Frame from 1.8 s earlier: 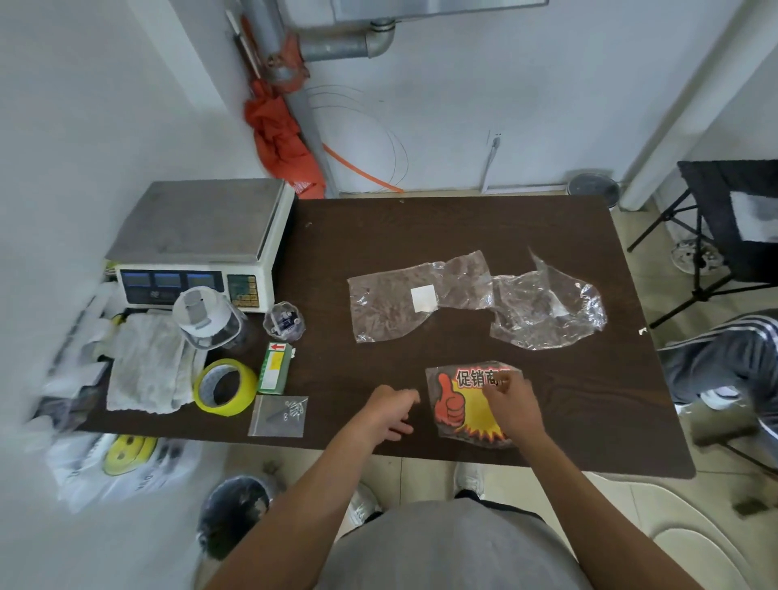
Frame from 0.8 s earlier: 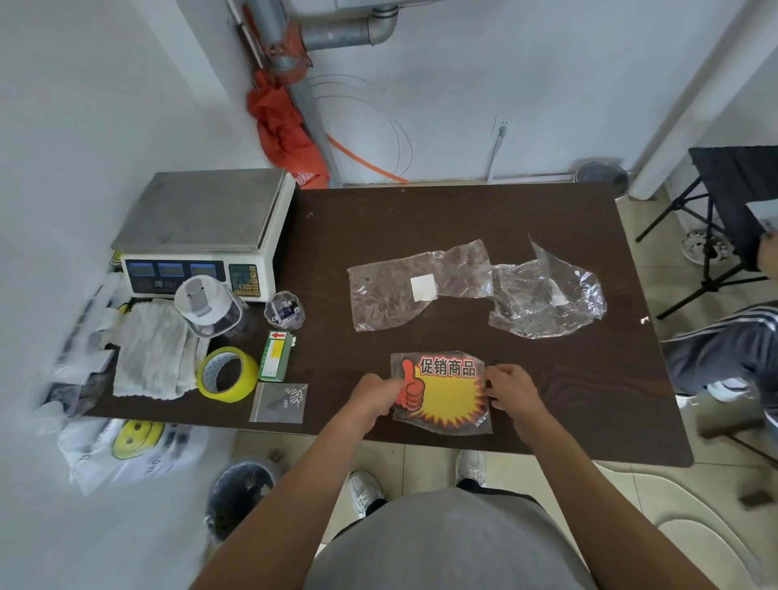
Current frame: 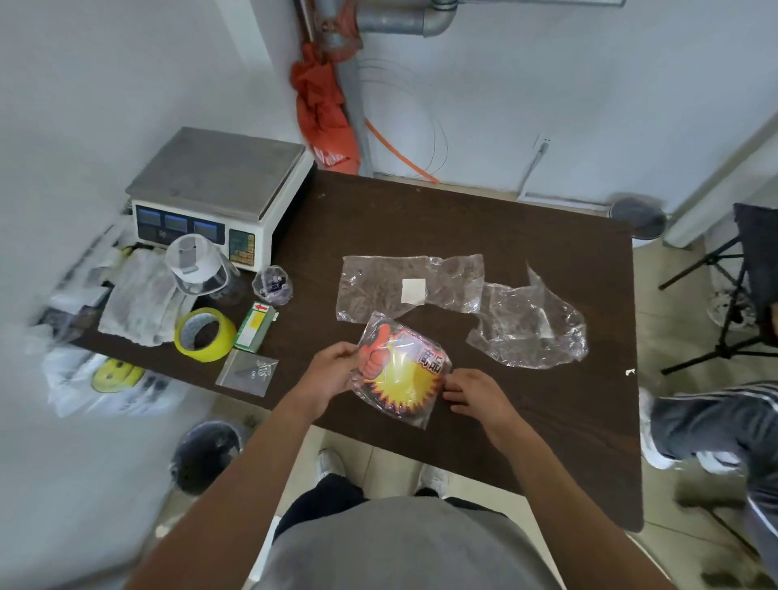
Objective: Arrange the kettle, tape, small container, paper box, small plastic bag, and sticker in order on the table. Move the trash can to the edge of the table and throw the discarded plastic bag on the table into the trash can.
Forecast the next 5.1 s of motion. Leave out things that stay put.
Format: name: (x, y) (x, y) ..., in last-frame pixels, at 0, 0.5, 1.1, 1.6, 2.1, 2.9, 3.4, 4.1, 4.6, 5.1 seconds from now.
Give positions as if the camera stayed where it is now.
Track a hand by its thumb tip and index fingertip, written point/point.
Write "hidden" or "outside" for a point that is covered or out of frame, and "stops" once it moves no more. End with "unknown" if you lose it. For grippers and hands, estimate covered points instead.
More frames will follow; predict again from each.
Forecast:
yellow and red promotional sticker pack: (399, 369) (377, 333) (338, 247) (310, 237) (308, 242) stops
left hand: (368, 355)/(366, 359) (335, 308)/(337, 310) (307, 266)/(317, 265) (301, 248)/(310, 253) (305, 263)/(315, 267) (327, 288)/(333, 288) (360, 299)/(365, 304) (301, 325)/(314, 328) (142, 388)/(152, 387) (40, 489)/(49, 486)
right hand: (446, 379)/(443, 379) (408, 331)/(406, 335) (346, 257)/(346, 255) (319, 251)/(311, 247) (309, 256)/(304, 261) (373, 269)/(368, 273) (411, 295)/(404, 301) (358, 321)/(352, 327) (214, 379)/(209, 389) (126, 442)/(130, 451)

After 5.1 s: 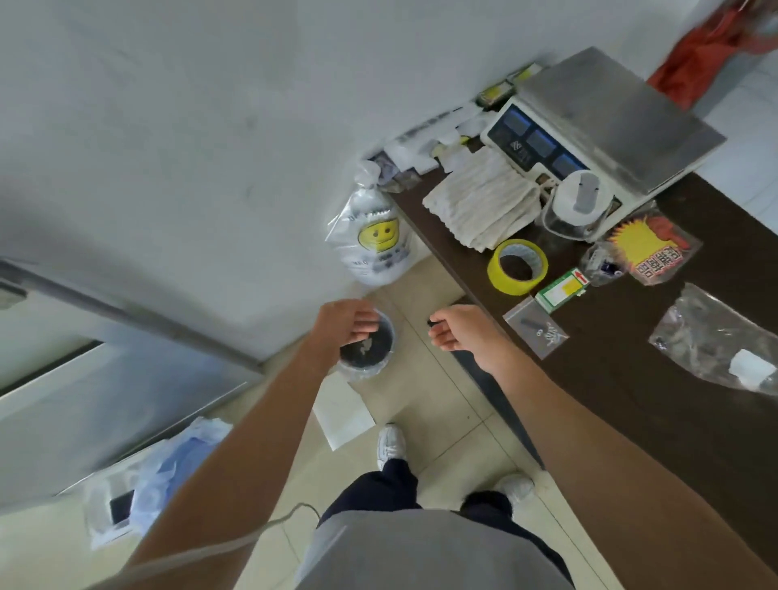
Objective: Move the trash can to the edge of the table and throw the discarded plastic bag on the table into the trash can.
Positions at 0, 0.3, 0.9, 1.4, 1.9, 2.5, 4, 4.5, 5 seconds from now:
gray trash can with clear liner: (365, 343) (365, 343) (365, 343) (365, 343) (359, 339) (364, 330) (447, 419) (530, 483) (603, 511)
left hand: (366, 311)/(376, 314) (335, 332)/(341, 333) (331, 347)/(337, 351) (344, 357)/(345, 360) (343, 360)/(335, 364) (353, 354)/(354, 358) (404, 441)/(400, 450) (463, 475)/(455, 481) (529, 480)/(519, 494)
right hand: (437, 320)/(431, 328) (415, 328)/(412, 333) (395, 350)/(399, 360) (387, 356)/(391, 365) (387, 357)/(388, 360) (383, 354)/(384, 360) (503, 440)/(498, 436) (604, 520)/(598, 525) (698, 555)/(674, 554)

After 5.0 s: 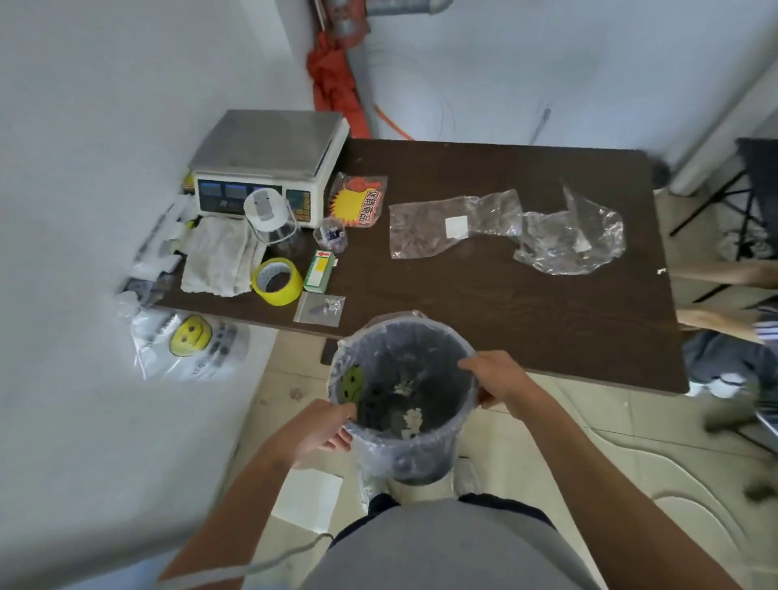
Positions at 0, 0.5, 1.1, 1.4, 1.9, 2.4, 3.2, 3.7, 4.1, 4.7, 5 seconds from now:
gray trash can with clear liner: (405, 389) (405, 395) (409, 399) (422, 399) (430, 396) (425, 396) (423, 395) (424, 398) (423, 408) (424, 410) (422, 403)
long clear plastic bag with white label: (455, 223) (455, 223) (455, 223) (455, 223) (455, 223) (455, 223) (431, 263) (428, 292) (425, 326) (427, 336) (430, 366)
left hand: (353, 414)/(356, 429) (349, 402)/(352, 423) (352, 406)/(353, 415) (364, 397)/(366, 405) (367, 390)/(370, 404) (362, 393)/(365, 405) (364, 391)/(366, 400) (364, 398)/(368, 407) stops
right hand: (465, 364)/(460, 375) (468, 377)/(462, 380) (477, 378)/(484, 374) (472, 359)/(479, 354) (458, 289)/(471, 265) (447, 262)/(455, 232) (445, 267)/(445, 272) (465, 301)/(464, 299) (463, 327)/(469, 323) (456, 338)/(449, 334) (457, 351)/(455, 359)

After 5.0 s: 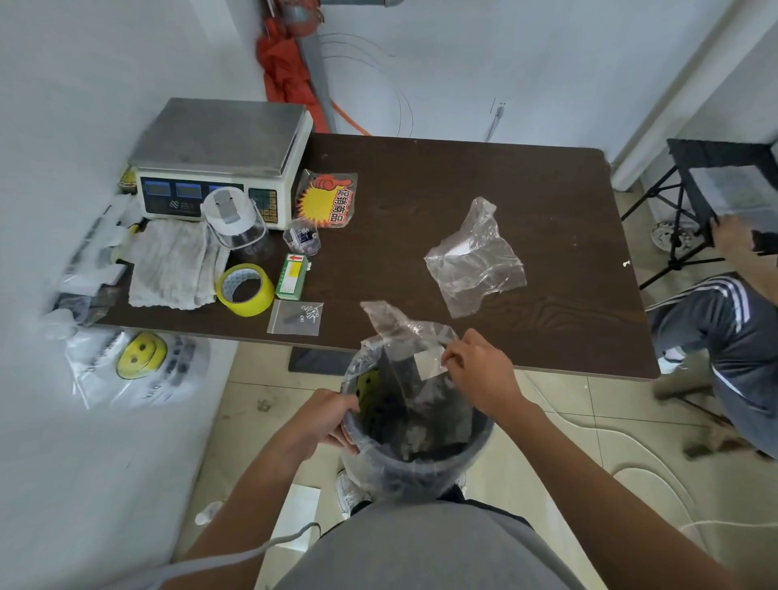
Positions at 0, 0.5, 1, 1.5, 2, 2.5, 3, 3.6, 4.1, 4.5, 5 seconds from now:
long clear plastic bag with white label: (419, 371) (402, 375) (406, 406) (415, 410) (413, 417) (428, 411) (428, 411) (428, 411) (428, 411) (428, 411) hidden
crumpled clear plastic bag with white label: (474, 260) (474, 260) (474, 260) (474, 260) (474, 260) (474, 260) (474, 260) (495, 259) (466, 292) (460, 339) (419, 393)
right hand: (450, 355)/(448, 363) (414, 391)/(407, 395) (405, 422)/(418, 422) (420, 360)/(425, 336) (389, 430)/(401, 435) (406, 396)/(408, 378) (444, 326)/(451, 309) (447, 317)/(465, 311) (432, 321)/(427, 296) (425, 361)/(437, 378) (393, 435)/(403, 450)

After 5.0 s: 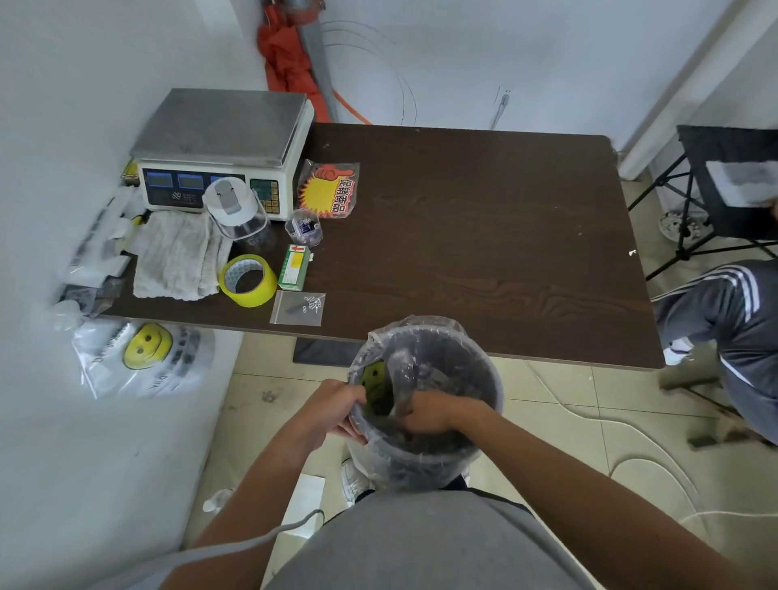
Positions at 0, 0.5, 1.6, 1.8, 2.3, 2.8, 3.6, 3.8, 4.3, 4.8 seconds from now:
gray trash can with clear liner: (424, 399) (425, 399) (428, 396) (411, 393) (368, 401) (296, 430) (261, 445) (262, 431) (300, 422) (287, 420)
crumpled clear plastic bag with white label: (416, 377) (412, 387) (401, 401) (391, 407) (278, 435) stops
left hand: (364, 403)/(369, 411) (361, 406)/(366, 416) (356, 413)/(361, 421) (347, 417)/(353, 421) (298, 451)/(310, 457) (236, 527)/(252, 524) (188, 553)/(195, 547) (183, 527)/(195, 522) (224, 495)/(229, 497) (238, 475)/(234, 478)
right hand: (395, 424)/(405, 438) (390, 435)/(395, 430) (368, 422)/(377, 407) (383, 409)/(390, 415) (344, 404)/(352, 408) (285, 433)/(275, 412) (244, 444)/(248, 436) (238, 432)/(241, 421) (268, 422)/(269, 417) (262, 413)/(260, 409)

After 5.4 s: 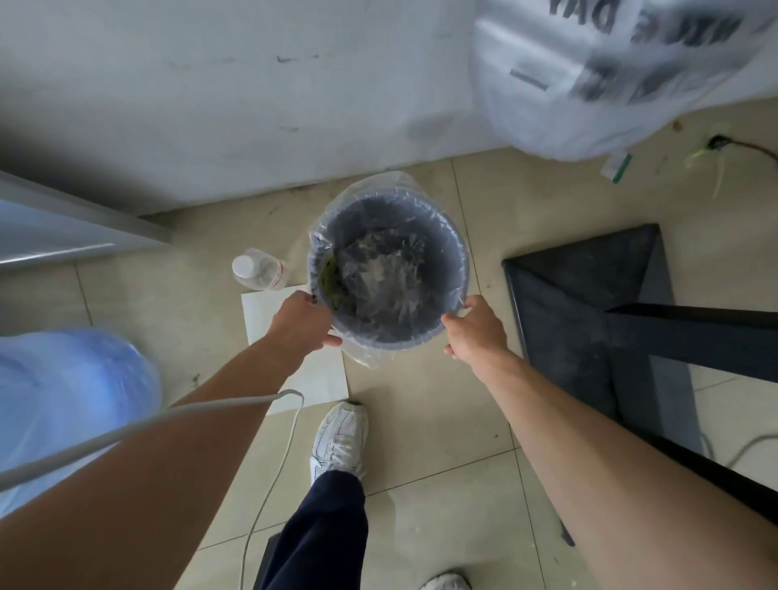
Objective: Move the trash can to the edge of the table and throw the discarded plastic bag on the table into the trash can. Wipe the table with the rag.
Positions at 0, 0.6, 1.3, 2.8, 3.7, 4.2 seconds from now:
gray trash can with clear liner: (388, 268) (388, 276) (371, 270) stops
left hand: (335, 308)/(327, 307) (323, 300)/(319, 310) (161, 585)/outside unknown
right hand: (444, 312)/(454, 309) (465, 320)/(478, 305) outside unknown

